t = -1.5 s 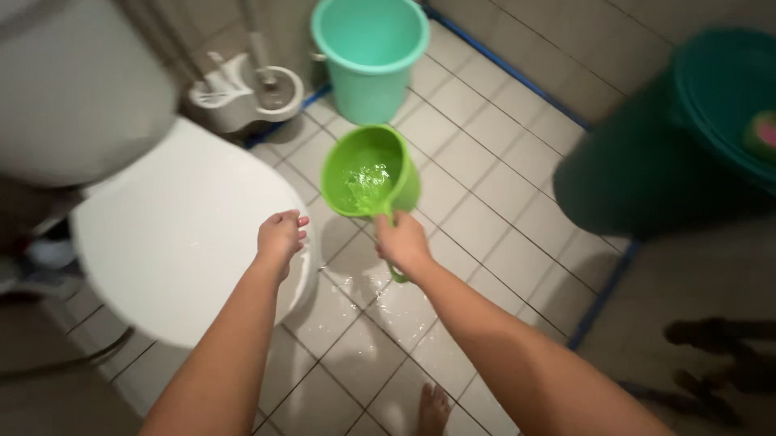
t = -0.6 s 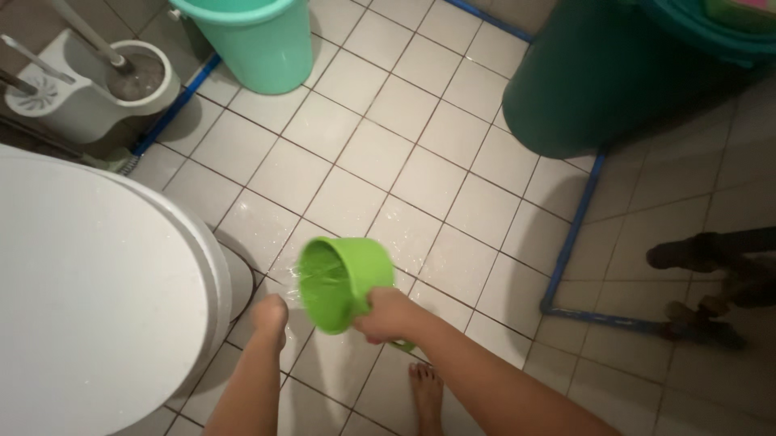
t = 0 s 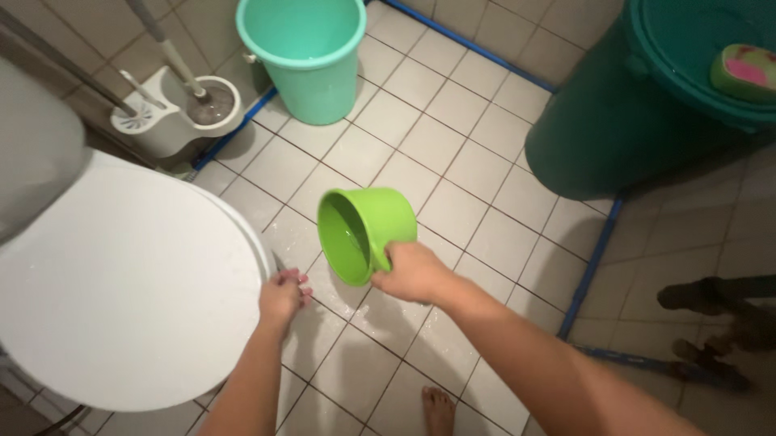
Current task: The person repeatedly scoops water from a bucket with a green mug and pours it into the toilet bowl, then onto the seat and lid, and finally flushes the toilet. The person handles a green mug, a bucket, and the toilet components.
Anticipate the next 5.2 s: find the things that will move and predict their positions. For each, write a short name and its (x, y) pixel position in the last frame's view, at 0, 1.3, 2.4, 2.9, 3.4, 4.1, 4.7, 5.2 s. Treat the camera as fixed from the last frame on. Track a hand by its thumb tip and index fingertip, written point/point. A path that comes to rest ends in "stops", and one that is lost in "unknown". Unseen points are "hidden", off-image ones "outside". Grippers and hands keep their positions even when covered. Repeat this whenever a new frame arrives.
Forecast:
green plastic mug: (366, 233) (257, 191) (175, 133) (26, 118) (33, 111) outside outside outside
white toilet lid and seat: (131, 285) (121, 282) outside outside outside outside outside outside
left hand: (293, 275)/(298, 272) (254, 341)/(269, 295) outside outside outside outside outside outside
right hand: (372, 279)/(386, 266) (291, 248)/(312, 232) (140, 76)/(137, 87) (6, 75)/(5, 91) outside/(1, 71) outside outside outside

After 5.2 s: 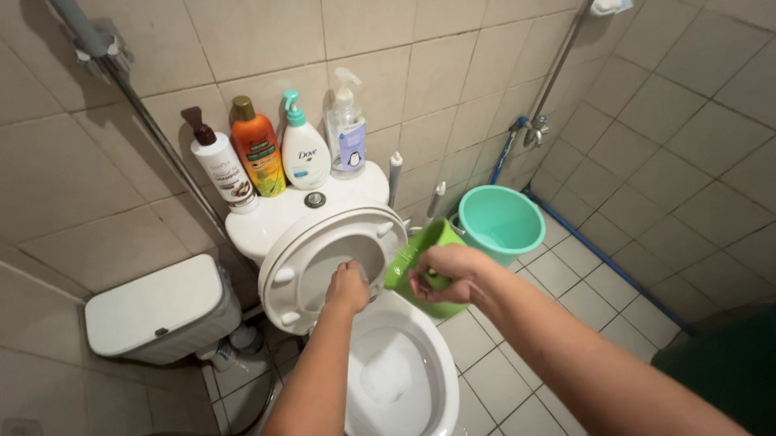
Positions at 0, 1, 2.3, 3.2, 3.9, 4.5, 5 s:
green plastic mug: (427, 269) (452, 280) (537, 214) (500, 242) (475, 259) (503, 200) (545, 183)
left hand: (365, 280)/(355, 261) (361, 293)/(355, 279) (492, 225)/(487, 217) (476, 235)/(462, 216) (468, 243)/(457, 226) (462, 222)/(448, 205) (467, 210)/(458, 189)
right hand: (416, 268)/(415, 263) (420, 300)/(415, 291) (543, 204)/(535, 213) (498, 253)/(504, 254) (479, 274)/(481, 277) (511, 226)/(511, 230) (550, 211)/(550, 218)

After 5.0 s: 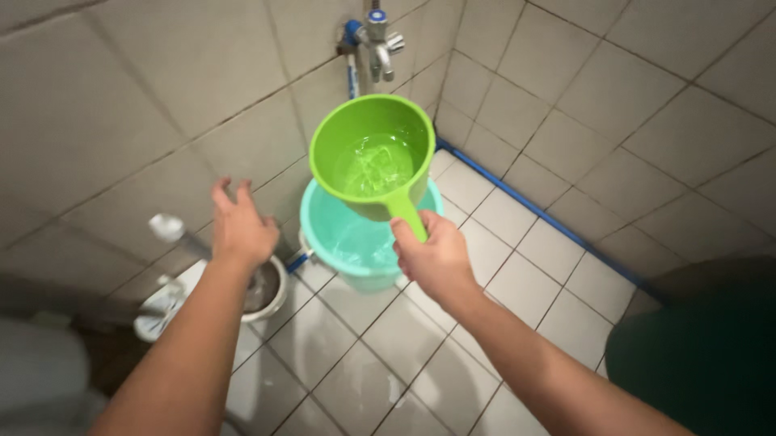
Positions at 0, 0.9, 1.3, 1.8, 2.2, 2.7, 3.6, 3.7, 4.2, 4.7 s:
green plastic mug: (372, 157) outside hidden outside outside outside outside outside outside outside
left hand: (268, 219)/(241, 180) outside outside outside outside outside (158, 432)/(151, 422) outside outside outside
right hand: (392, 220)/(396, 233) outside unknown

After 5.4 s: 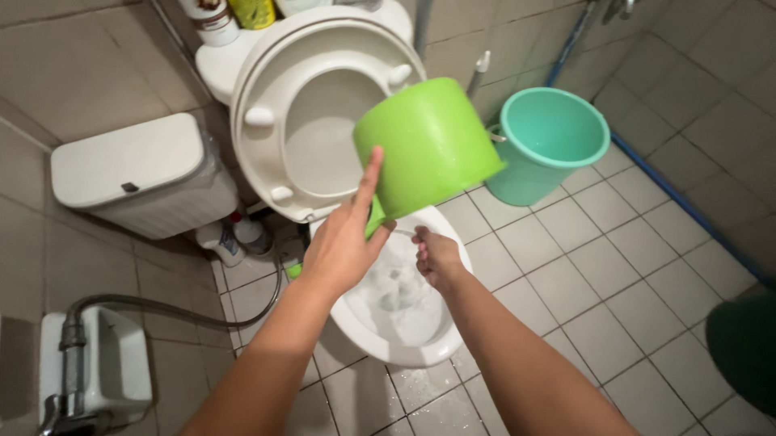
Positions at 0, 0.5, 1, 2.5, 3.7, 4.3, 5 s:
green plastic mug: (427, 148) (472, 146) (586, 135) outside hidden hidden hidden
left hand: (391, 227)/(370, 145) (465, 190)/(449, 175) (569, 169)/(563, 176) outside (516, 153)/(502, 140) (499, 172)/(481, 147) (498, 167)/(488, 136)
right hand: (421, 235)/(421, 240) (488, 239)/(478, 226) (592, 191)/(571, 196) outside (566, 110)/(564, 110) (559, 133)/(561, 108) (579, 129)/(577, 135)

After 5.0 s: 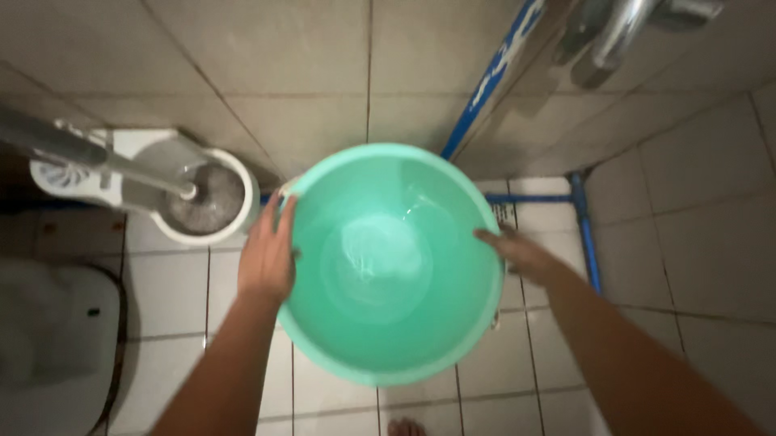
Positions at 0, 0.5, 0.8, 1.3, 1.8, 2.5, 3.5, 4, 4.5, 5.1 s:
mint green bucket: (388, 263) (384, 265) (391, 262) (361, 305) outside hidden hidden hidden hidden hidden
left hand: (290, 253)/(285, 196) (299, 286)/(274, 270) (308, 299)/(285, 292) (263, 340)/(242, 333) (85, 425)/(56, 397) outside outside outside unknown
right hand: (475, 230)/(490, 226) (483, 276)/(488, 260) (486, 248)/(494, 230) (457, 254)/(456, 258) outside unknown

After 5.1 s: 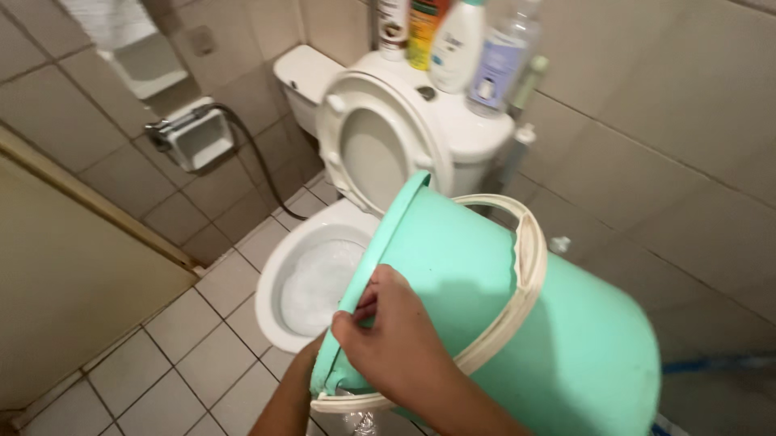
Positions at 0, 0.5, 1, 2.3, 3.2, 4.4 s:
mint green bucket: (485, 315) (559, 388) (569, 429) (627, 408) stops
left hand: (367, 315)/(359, 311) (418, 382)/(393, 355) outside (419, 354)/(400, 309) (246, 354)/(250, 299) (279, 302)/(257, 234)
right hand: (335, 317)/(354, 301) (601, 413)/(611, 416) outside (538, 387)/(533, 335) (393, 318)/(368, 273) (577, 423)/(499, 318)

